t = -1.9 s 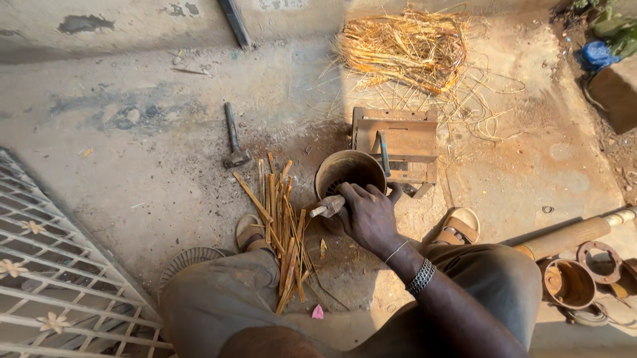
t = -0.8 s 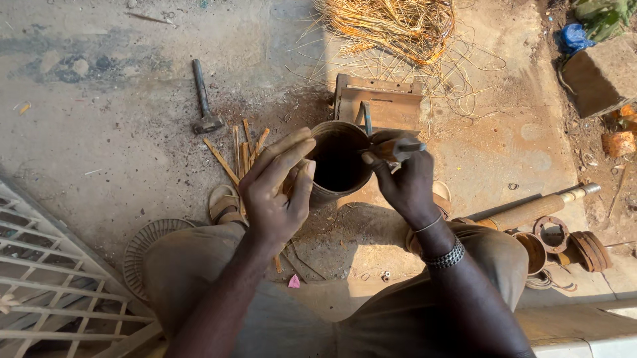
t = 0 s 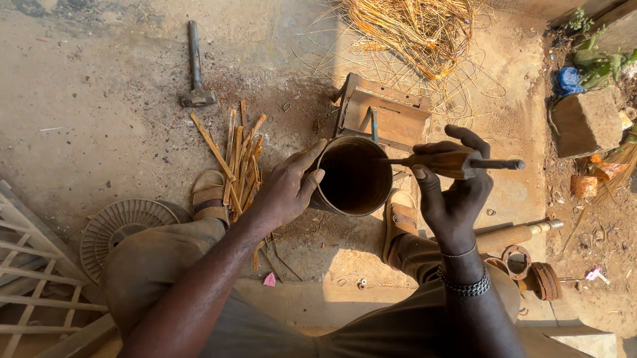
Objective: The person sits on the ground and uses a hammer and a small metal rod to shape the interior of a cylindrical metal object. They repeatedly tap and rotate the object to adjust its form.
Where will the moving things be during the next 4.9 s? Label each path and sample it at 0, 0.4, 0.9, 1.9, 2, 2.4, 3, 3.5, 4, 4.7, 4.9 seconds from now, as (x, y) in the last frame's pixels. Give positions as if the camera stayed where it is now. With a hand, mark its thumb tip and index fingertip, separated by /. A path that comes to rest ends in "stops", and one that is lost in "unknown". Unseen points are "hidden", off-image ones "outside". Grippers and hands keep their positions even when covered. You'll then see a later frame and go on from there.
metal rod tool with wooden handle: (445, 163) (405, 160) (401, 154) (432, 134) (441, 138) (416, 137) (436, 137) (418, 138) (407, 145) (427, 157) (415, 160)
left hand: (322, 172)/(320, 141) (319, 187)/(310, 147) (325, 200)/(308, 147) stops
right hand: (405, 161)/(407, 157) (391, 170)/(393, 164) (389, 160)/(394, 155) (405, 138)/(416, 132) (409, 137)/(419, 131) (397, 142)/(408, 137) (410, 140)/(412, 136) (399, 146)/(407, 141) (397, 149)/(402, 145) (396, 155)/(395, 151) (396, 158)/(398, 150)

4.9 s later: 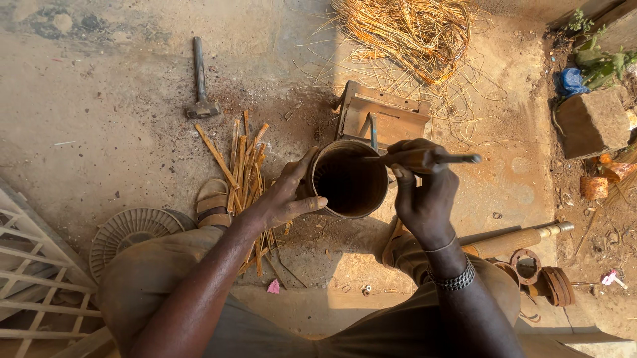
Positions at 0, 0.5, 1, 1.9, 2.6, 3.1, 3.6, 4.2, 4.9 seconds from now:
metal rod tool with wooden handle: (411, 160) (403, 152) (395, 154) (419, 168) (401, 155) (395, 155) (388, 159) (394, 163) (421, 172)
right hand: (392, 159)/(394, 152) (387, 159)/(391, 155) (385, 161)/(386, 157) (386, 164)/(386, 159) (388, 161)/(393, 158) (385, 163)/(389, 160) (378, 165)/(383, 161) (384, 172)/(388, 169) (390, 166)/(399, 159)

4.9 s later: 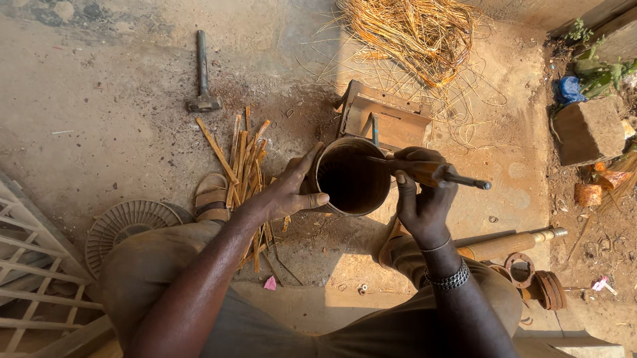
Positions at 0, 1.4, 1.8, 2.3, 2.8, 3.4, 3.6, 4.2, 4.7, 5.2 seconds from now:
metal rod tool with wooden handle: (425, 172) (438, 181) (406, 164) (410, 162) (433, 172) (430, 183) (437, 186) (451, 190) (551, 181) (498, 167)
left hand: (328, 201)/(314, 144) (327, 202)/(315, 145) (326, 201)/(314, 145) (326, 202)/(314, 146) (328, 203)/(314, 146) (327, 204)/(316, 144) (326, 204)/(315, 146) (328, 204)/(317, 145) (320, 218)/(339, 153) (319, 228)/(314, 191)
right hand: (394, 166)/(404, 158) (395, 170)/(401, 166) (389, 172)/(394, 174) (395, 165)/(400, 168) (393, 167)/(396, 168) (393, 182)/(397, 179) (398, 178)/(401, 178) (398, 180)/(401, 179) (569, 190)/(566, 168) (479, 153)/(482, 148)

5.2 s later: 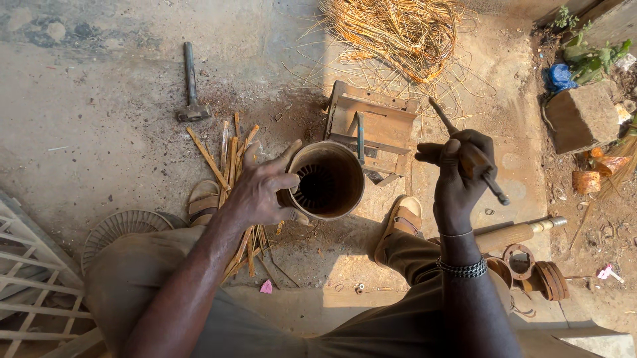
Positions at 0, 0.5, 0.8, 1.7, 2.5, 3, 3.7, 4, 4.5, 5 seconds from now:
rusty metal cylinder housing: (325, 181) (323, 144) (341, 172) (334, 163) (334, 164) (334, 164) (330, 164) (331, 164) stops
metal rod tool with wooden handle: (471, 155) (478, 162) (530, 180) (389, 143) (398, 136) (386, 135) (363, 144) (356, 140) (387, 148) (391, 148)
left hand: (303, 227)/(297, 190) (333, 186)/(308, 175) (342, 218)/(329, 174) (338, 205)/(294, 147) stops
right hand: (452, 142)/(455, 137) (461, 157)/(470, 140) (560, 194)/(527, 168) (365, 149)/(377, 137) (367, 140)/(374, 133) (359, 141)/(364, 136) (350, 149)/(353, 142) (345, 153)/(351, 142) (358, 150)/(361, 143) (362, 150)/(362, 147)

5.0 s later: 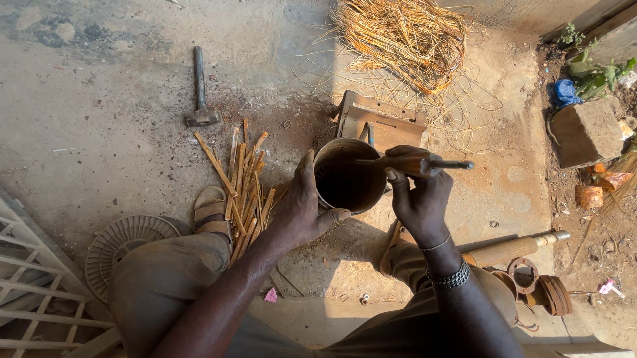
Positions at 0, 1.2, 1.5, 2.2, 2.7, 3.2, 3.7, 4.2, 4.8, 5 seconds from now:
metal rod tool with wooden handle: (409, 164) (399, 164) (401, 162) (431, 176) (422, 174) (411, 171) (402, 169) (416, 176) (407, 172) (437, 183)
right hand: (380, 166)/(380, 163) (385, 168)/(388, 163) (387, 167)/(388, 163) (392, 170)/(394, 165) (390, 171)/(393, 168) (390, 175)/(392, 173) (387, 176)/(393, 171) (389, 176)/(395, 172) (388, 178)/(396, 177) (395, 176)/(399, 172)

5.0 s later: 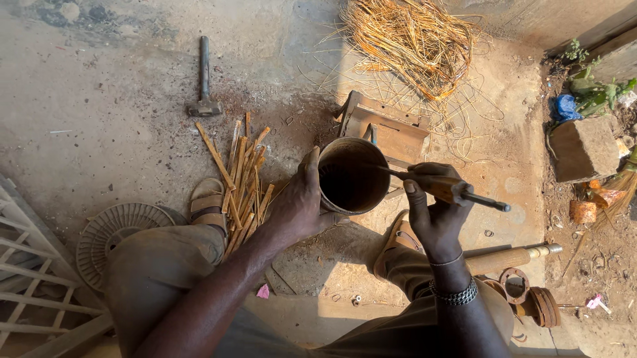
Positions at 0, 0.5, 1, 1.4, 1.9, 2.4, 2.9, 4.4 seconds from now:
metal rod tool with wooden handle: (440, 188) (409, 195) (399, 188) (411, 190) (413, 177) (517, 167) (436, 180) (450, 163)
right hand: (398, 178)/(403, 175) (374, 187)/(378, 176) (371, 190)/(373, 181) (374, 184)/(381, 172) (373, 174)/(377, 169) (476, 161)/(473, 151) (403, 179)/(408, 168) (442, 156)/(451, 155)

